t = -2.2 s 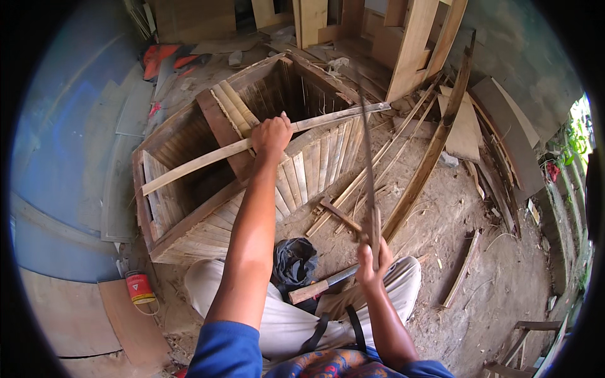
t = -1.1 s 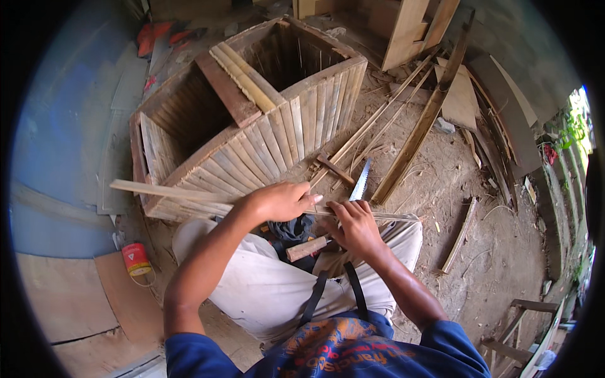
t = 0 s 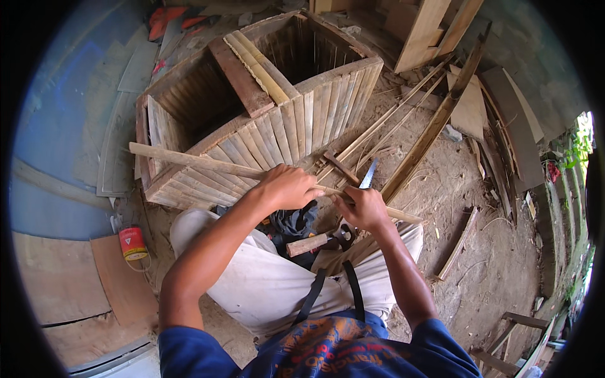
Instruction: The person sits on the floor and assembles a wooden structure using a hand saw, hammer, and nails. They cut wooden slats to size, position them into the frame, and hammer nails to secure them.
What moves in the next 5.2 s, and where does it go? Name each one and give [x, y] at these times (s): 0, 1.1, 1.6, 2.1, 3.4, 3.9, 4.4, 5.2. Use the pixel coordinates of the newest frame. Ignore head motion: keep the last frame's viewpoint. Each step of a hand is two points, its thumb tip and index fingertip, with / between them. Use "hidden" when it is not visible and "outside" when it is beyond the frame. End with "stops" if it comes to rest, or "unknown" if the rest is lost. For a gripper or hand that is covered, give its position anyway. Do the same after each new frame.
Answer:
long bamboo slat: [232, 168] [227, 152] [259, 158] [374, 202] [298, 218] [299, 206] [304, 191] [290, 171]
short bamboo offcut: hidden [339, 166] [372, 185] [393, 191] [353, 196] stops
machete with wooden handle: [325, 238] [325, 238] [325, 238] [325, 238] [325, 238] [320, 240] [328, 231] [379, 211]
left hand: [320, 194]/[304, 188] [314, 157]/[298, 153] [380, 174]/[365, 159] [363, 136]/[360, 132] [294, 169]/[300, 183] [303, 197]/[306, 205] [305, 175]/[312, 177] [288, 148]/[294, 147]
right hand: [336, 198]/[350, 201] [341, 175]/[344, 164] [363, 184]/[371, 177] [410, 174]/[413, 185] [317, 226]/[324, 231] [313, 230]/[320, 240] [327, 220]/[322, 226] [380, 200]/[362, 207]

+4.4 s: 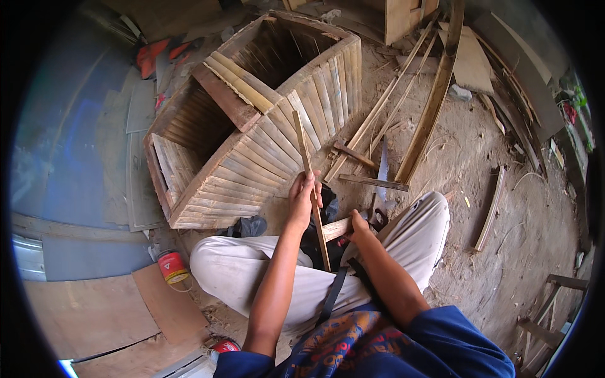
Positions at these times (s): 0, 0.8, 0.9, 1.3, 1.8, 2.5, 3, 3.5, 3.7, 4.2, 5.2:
long bamboo slat: [312, 189] [288, 175] [285, 173] [273, 199] [320, 230] [311, 231] [308, 232] [313, 233] [322, 240] [295, 249] [295, 226]
machete with wooden handle: [354, 221] [380, 199] [382, 191] [390, 158] [366, 164] [416, 138] [407, 150] [404, 171] [375, 191] [450, 139] [364, 203]
left hand: [309, 173]/[318, 174] [279, 154]/[288, 150] [273, 153]/[282, 149] [258, 147]/[269, 153] [335, 200]/[340, 208] [321, 213]/[329, 218] [318, 210]/[327, 216] [324, 211]/[331, 215] [332, 217]/[334, 223] [302, 231]/[311, 236] [287, 207]/[297, 201]
right hand: [351, 210]/[348, 217] [385, 184]/[368, 195] [386, 175]/[371, 189] [381, 169]/[383, 163] [388, 161]/[392, 156] [412, 160]/[419, 166] [403, 175]/[409, 174] [406, 187]/[413, 185] [391, 197]/[397, 187] [437, 151]/[440, 157] [360, 213]/[367, 218]

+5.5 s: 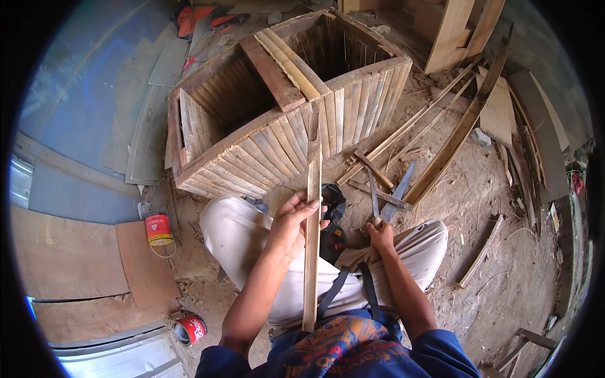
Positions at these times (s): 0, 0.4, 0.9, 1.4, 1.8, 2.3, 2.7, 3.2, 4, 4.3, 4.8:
long bamboo slat: [313, 215] [306, 205] [316, 177] [365, 236] [403, 203] [379, 172] [378, 170] [365, 160] [392, 177] [362, 154] [388, 184]
machete with wooden handle: [375, 212] [385, 202] [373, 209] [407, 191] [440, 169] [417, 203] [354, 224] [445, 177] [462, 182] [391, 210] [447, 182]
left hand: [314, 202]/[316, 193] [306, 173]/[314, 170] [327, 173]/[328, 156] [352, 239]/[360, 217] [364, 255]/[362, 256] [358, 234]/[359, 242] [354, 231]/[354, 232] [338, 239]/[341, 244] [337, 258]/[341, 263] [340, 227]/[343, 234] [341, 256]/[345, 259]
right hand: [368, 223]/[376, 225] [373, 215]/[375, 218] [368, 217]/[362, 219] [393, 190]/[391, 193] [415, 177]/[424, 178] [397, 214]/[400, 211] [368, 241]/[377, 230] [433, 196]/[436, 202] [448, 192]/[450, 203] [401, 231]/[409, 225] [436, 198]/[440, 205]

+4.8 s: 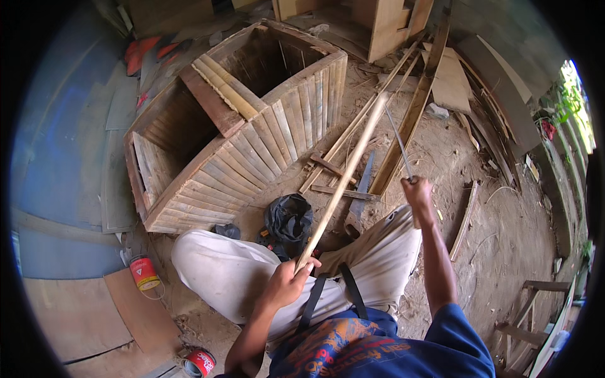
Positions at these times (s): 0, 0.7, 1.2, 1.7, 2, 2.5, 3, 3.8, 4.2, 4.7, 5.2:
long bamboo slat: [342, 184] [325, 167] [295, 167] [289, 151] [304, 149] [269, 195] [225, 63] [231, 71] stops
machete with wooden handle: [407, 165] [363, 198] [414, 170] [340, 206] [320, 218] stops
left hand: [312, 265]/[318, 266] [304, 246]/[311, 249] [284, 248]/[295, 252] [286, 226]/[280, 229] [261, 219]/[255, 221] [205, 150]/[199, 152] [221, 123]/[219, 135] [220, 127]/[222, 147] stops
right hand: [400, 183]/[406, 189] [375, 212]/[380, 204] [403, 177]/[406, 188] [340, 217]/[349, 208] [338, 190]/[352, 164] [358, 219]/[361, 202] [278, 99]/[280, 82] [255, 85]/[258, 80] [258, 88]/[261, 83] [260, 88]/[261, 83] [263, 84]/[263, 83]

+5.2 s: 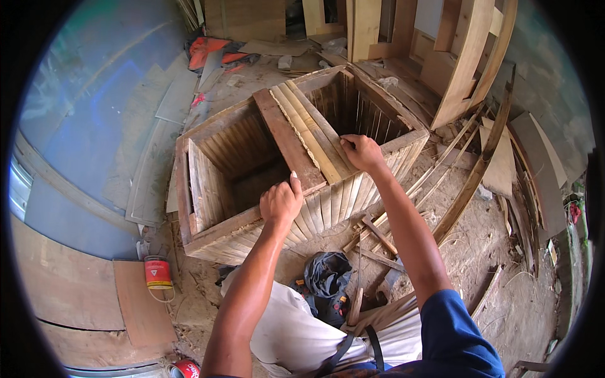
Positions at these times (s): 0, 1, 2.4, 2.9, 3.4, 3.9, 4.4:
hammer with wooden handle: [379, 235] [379, 235] [379, 235] [379, 235] [379, 235] [376, 233] [409, 232]
small metal nail: hidden hidden hidden hidden [355, 280] [337, 279] [356, 273]
left hand: [295, 175]/[288, 195] [284, 186]/[284, 183] [326, 281]/[319, 275] [335, 273]/[339, 265] [355, 283]/[354, 280] [338, 279]/[335, 279] [359, 273]/[355, 272]
right hand: [344, 141]/[343, 138] [382, 273]/[384, 269] [334, 272]/[336, 270] [342, 272]/[343, 265] [357, 280]/[360, 276] [377, 242]/[380, 231] [403, 231]/[404, 228]

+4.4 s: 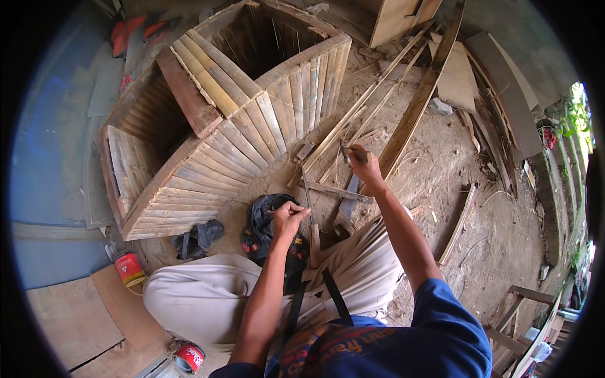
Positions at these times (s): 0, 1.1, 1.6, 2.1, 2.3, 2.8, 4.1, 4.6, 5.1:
hammer with wooden handle: [355, 154] [328, 209] [325, 212] [324, 211] [324, 211] [323, 212] [267, 99] stops
small metal nail: [303, 211] [250, 86] [250, 86] [250, 86] [251, 86] [253, 87] stops
left hand: [307, 209]/[303, 210] [251, 84]/[252, 80] [252, 85]/[249, 84] [253, 84]/[250, 82] [253, 84]/[250, 82] stops
right hand: [348, 154]/[350, 151] [331, 233]/[325, 215] [331, 231]/[323, 223] [328, 231]/[321, 221] [329, 230]/[321, 222] [328, 230]/[321, 221] [276, 106]/[275, 122] stops

